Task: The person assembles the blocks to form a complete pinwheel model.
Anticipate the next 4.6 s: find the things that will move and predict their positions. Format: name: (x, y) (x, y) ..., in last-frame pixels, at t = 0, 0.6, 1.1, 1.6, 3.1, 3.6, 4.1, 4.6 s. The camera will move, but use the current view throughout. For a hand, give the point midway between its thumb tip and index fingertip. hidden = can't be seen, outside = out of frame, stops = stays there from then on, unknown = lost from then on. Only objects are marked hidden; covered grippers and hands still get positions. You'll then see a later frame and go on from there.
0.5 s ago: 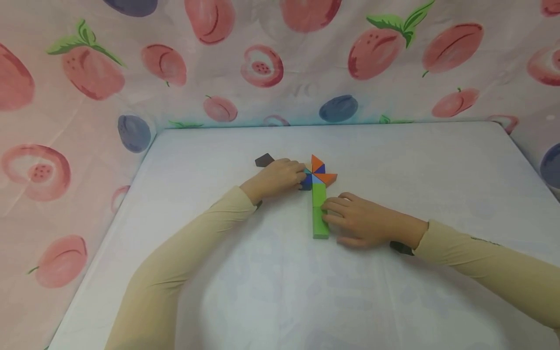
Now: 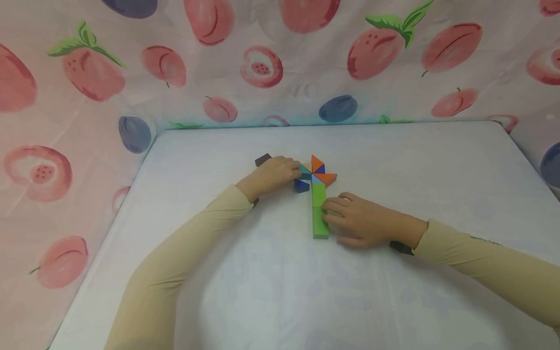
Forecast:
dark brown triangular block: (263, 159) (263, 159) (263, 159) (268, 161) (286, 185) (282, 190) (279, 188) (291, 185)
left hand: (296, 177) (300, 184) (303, 183) (272, 158) (287, 186) (275, 190) (279, 190) (289, 190)

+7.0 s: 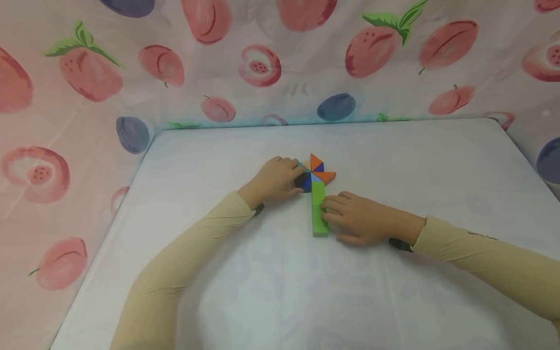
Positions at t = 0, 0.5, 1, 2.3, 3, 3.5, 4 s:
small dark blue triangular block: (307, 185) (307, 185) (307, 185) (307, 185) (306, 185) (297, 195) (288, 201)
left hand: (305, 182) (309, 180) (309, 178) (292, 186) (307, 184) (298, 195) (291, 200)

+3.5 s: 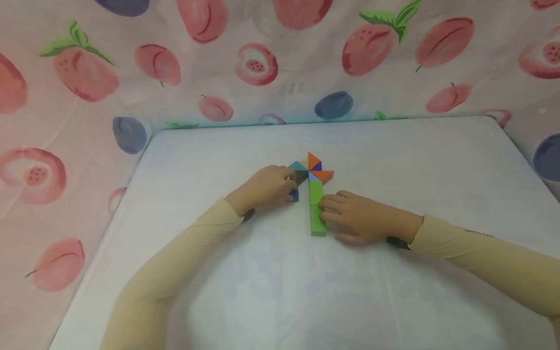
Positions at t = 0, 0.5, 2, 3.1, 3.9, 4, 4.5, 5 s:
small dark blue triangular block: (294, 194) (285, 200) hidden hidden hidden hidden (277, 181) (292, 181)
left hand: (296, 194) (288, 199) (296, 184) (302, 185) (300, 182) (295, 181) (278, 182) (293, 180)

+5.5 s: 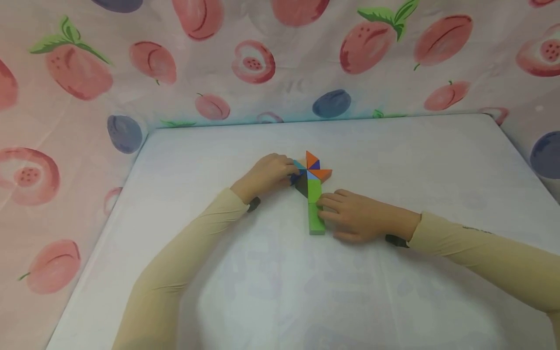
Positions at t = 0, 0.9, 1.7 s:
left hand: (295, 179) (291, 178) (282, 169)

